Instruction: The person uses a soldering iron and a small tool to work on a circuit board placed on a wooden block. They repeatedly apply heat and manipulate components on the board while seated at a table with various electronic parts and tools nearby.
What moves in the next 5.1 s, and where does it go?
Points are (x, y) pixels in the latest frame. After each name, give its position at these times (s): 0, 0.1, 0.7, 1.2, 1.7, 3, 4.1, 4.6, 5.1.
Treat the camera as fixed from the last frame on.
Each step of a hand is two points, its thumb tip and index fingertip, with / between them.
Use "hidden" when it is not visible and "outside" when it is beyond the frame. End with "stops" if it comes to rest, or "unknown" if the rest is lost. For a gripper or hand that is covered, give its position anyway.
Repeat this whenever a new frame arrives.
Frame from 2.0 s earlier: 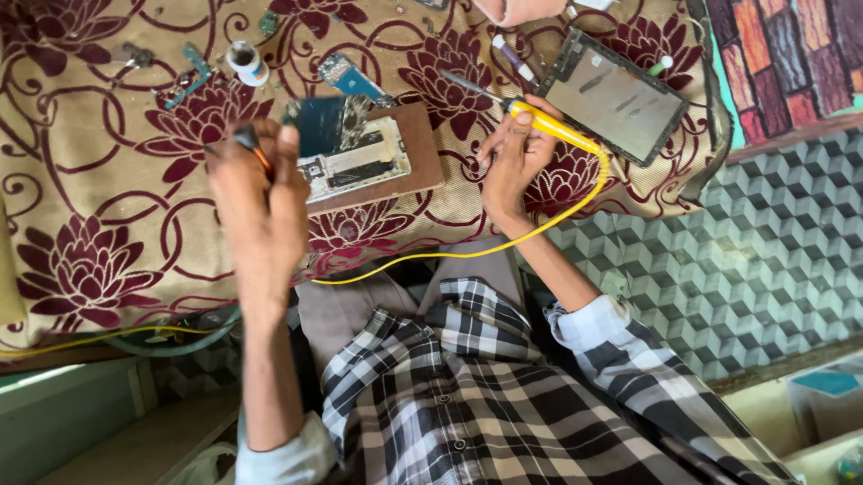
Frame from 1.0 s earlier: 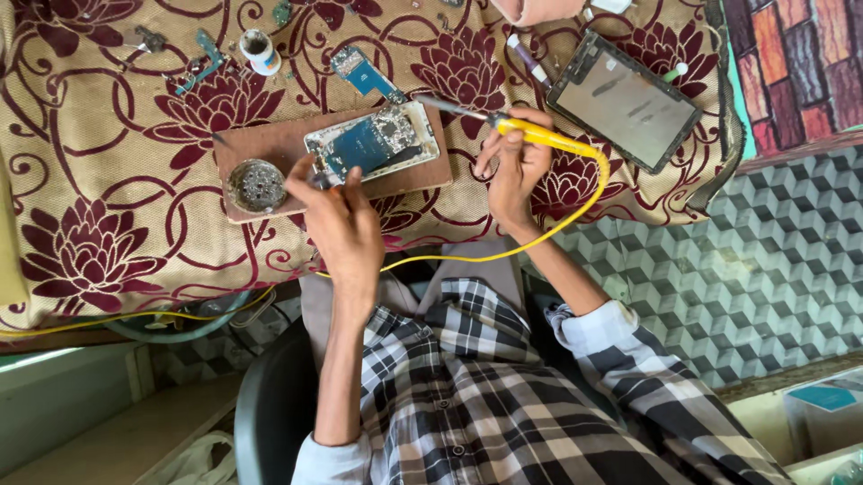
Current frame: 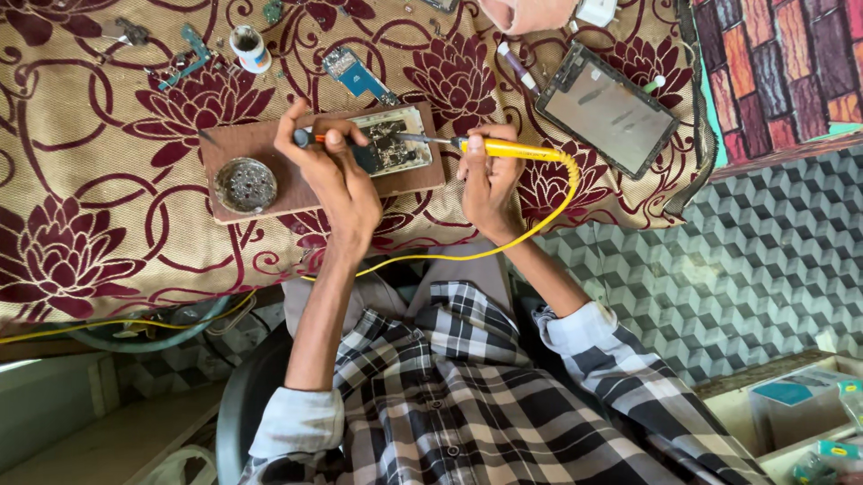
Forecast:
yellow soldering iron: (494, 147) (494, 152) (499, 157) (494, 162) (500, 151) (517, 147) (508, 136) (485, 128) (467, 75)
small orange and black screwdriver: (318, 139) (322, 138) (627, 358) (586, 457) (635, 428) (343, 156) (336, 157) stops
left hand: (326, 129)/(305, 105) (331, 125)/(307, 102) (496, 267)/(536, 287) (520, 340)/(528, 334) (483, 338)/(468, 316) (362, 167)/(357, 159) (354, 172)/(357, 163) stops
right hand: (473, 140)/(469, 139) (474, 144)/(473, 142) (481, 149)/(483, 145) (476, 154)/(476, 148) (480, 147)/(481, 145) (504, 136)/(495, 136) (494, 125)/(487, 133) (462, 111)/(467, 128) (433, 74)/(447, 107)

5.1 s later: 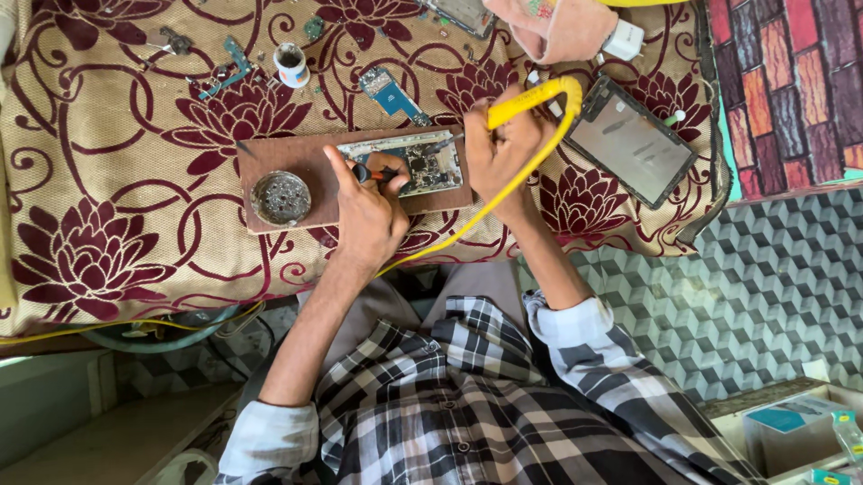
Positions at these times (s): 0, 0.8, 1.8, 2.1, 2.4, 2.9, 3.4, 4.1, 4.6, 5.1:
yellow soldering iron: (510, 109) (496, 70) (547, 153) (544, 146) (535, 147) (526, 102) (532, 102) (549, 122) (572, 154) (554, 189)
small orange and black screwdriver: (374, 174) (385, 176) (381, 182) (380, 181) (376, 179) (380, 175) (381, 175) (386, 179) (383, 168) (392, 178)
left hand: (387, 192)/(390, 183) (395, 190)/(367, 149) (392, 198)/(377, 165) (394, 198)/(388, 174) (392, 197)/(384, 175) (391, 194)/(390, 170) (394, 192)/(382, 153) (399, 183)/(372, 151) (409, 167)/(359, 141) (401, 175)/(359, 140)
right hand: (477, 106)/(488, 137) (469, 73)/(482, 93) (536, 134)/(530, 145) (529, 133)/(523, 149) (519, 129)/(516, 148) (506, 90)/(506, 116) (510, 97)/(512, 130) (527, 112)/(526, 133) (562, 132)/(554, 159) (543, 181)/(532, 187)

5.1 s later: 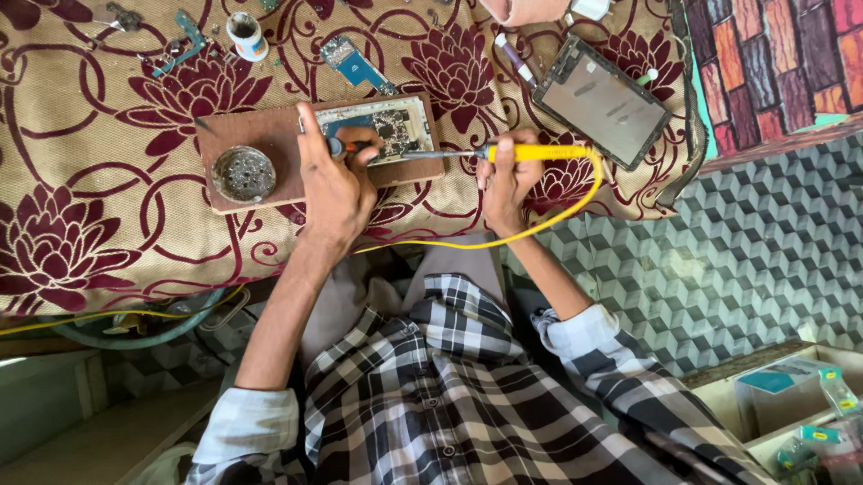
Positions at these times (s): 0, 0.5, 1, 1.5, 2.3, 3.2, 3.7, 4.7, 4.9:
yellow soldering iron: (520, 152) (521, 169) (517, 171) (514, 169) (522, 158) (521, 158) (523, 155) (523, 144) (523, 145)
small orange and black screwdriver: (348, 147) (348, 153) (353, 161) (349, 159) (353, 165) stops
large blue circuit board: (374, 133) (375, 131) (361, 127) stops
left hand: (360, 145)/(305, 106) (369, 148)/(317, 122) (373, 154)/(325, 125) (368, 154)/(325, 129) (374, 157)/(332, 135) (371, 154)/(338, 130) (374, 155)/(342, 132) (375, 154)/(347, 134) (376, 155)/(349, 135)
right hand: (508, 143)/(499, 152) (506, 159)/(504, 159) (498, 160)/(499, 159) (499, 159)/(499, 160) (511, 148)/(505, 152) (507, 147)/(509, 152) (511, 140)/(511, 149) (513, 128)/(511, 143) (512, 131)/(512, 145)

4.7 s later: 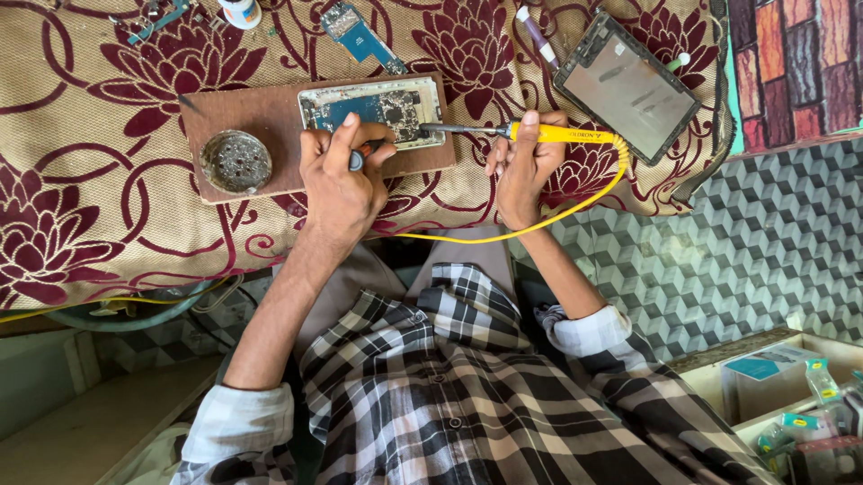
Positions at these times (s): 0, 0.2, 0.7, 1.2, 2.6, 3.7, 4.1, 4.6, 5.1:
yellow soldering iron: (542, 133) (542, 135) (544, 140) (545, 133) (543, 140) (535, 127) (532, 129) (495, 87) (517, 67)
small orange and black screwdriver: (363, 152) (363, 151) (362, 151) (364, 150) (299, 403) (349, 125) (356, 132) (363, 138) (367, 135)
large blue circuit board: (371, 112) (369, 111) (366, 111) (364, 110) (390, 101) (367, 98) stops
left hand: (379, 138)/(352, 118) (381, 140)/(355, 120) (380, 138)/(348, 120) (380, 140)/(351, 119) (321, 285)/(305, 237) (361, 127)/(370, 128) (366, 132)/(377, 136) stops
right hand: (533, 115)/(528, 131) (532, 119)/(529, 134) (534, 123)/(531, 135) (537, 118)/(533, 132) (530, 125)/(527, 133) (523, 111)/(521, 126) (515, 111)/(521, 126) (461, 66)/(480, 96) (484, 58)/(498, 81)

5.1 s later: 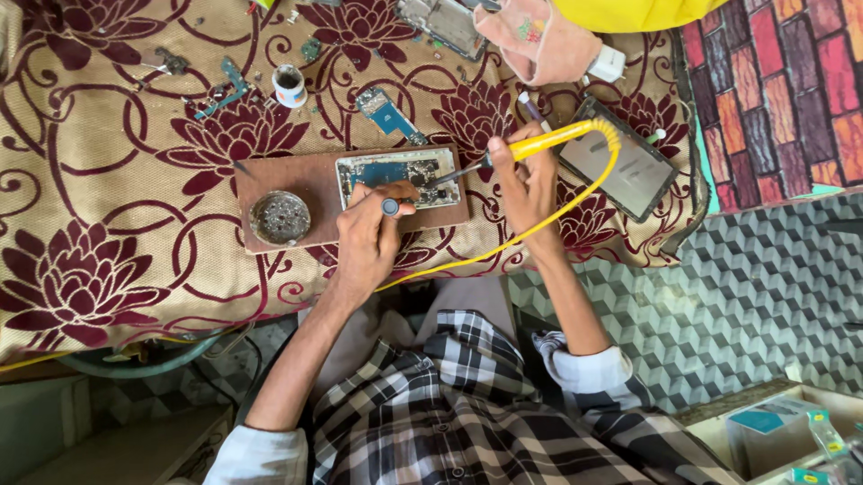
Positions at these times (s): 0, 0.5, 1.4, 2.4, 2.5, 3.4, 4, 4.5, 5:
yellow soldering iron: (520, 150) (517, 193) (535, 203) (528, 198) (530, 199) (517, 135) (524, 183) (508, 216) (509, 227)
small orange and black screwdriver: (394, 205) (400, 213) (372, 202) stops
left hand: (393, 207)/(406, 203) (395, 210)/(408, 199) (376, 199)/(386, 183) (370, 209)/(377, 173) (370, 206)/(377, 171) (369, 214)/(377, 163) stops
right hand: (493, 143)/(504, 160) (494, 173)/(499, 187) (523, 191)/(518, 193) (515, 186)/(515, 193) (518, 184)/(517, 190) (500, 129)/(516, 153) (507, 161)/(512, 177) (493, 195)/(501, 206) (494, 210)/(502, 216)

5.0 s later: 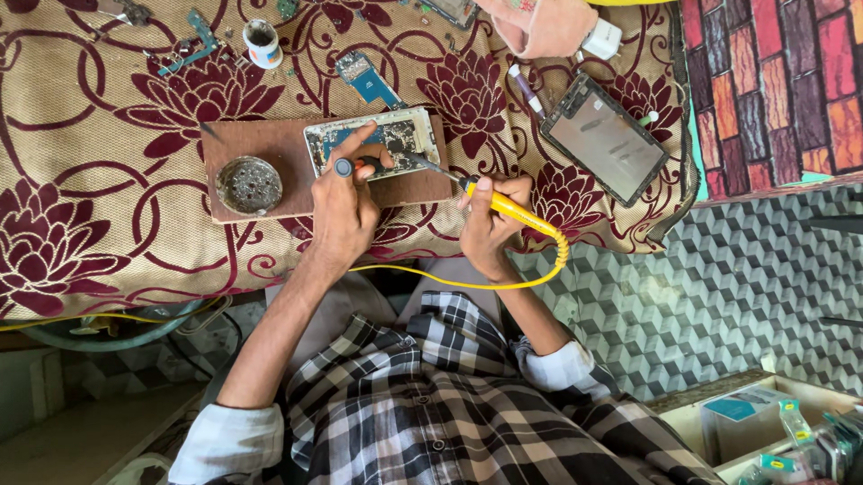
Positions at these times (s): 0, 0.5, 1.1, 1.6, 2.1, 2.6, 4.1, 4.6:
yellow soldering iron: (498, 202) (513, 159) (519, 150) (505, 108) (509, 102) (514, 121) (529, 171) (525, 171)
left hand: (355, 174)/(368, 125) (359, 178)/(376, 125) (357, 178)/(377, 132) (363, 164)/(371, 142) stops
right hand: (483, 183)/(491, 191) (497, 140)/(505, 156) (503, 130)/(505, 147) (485, 95)/(495, 126) (488, 98)/(496, 124) (497, 113)/(500, 133) (518, 152)/(516, 162) (511, 155)/(513, 166)

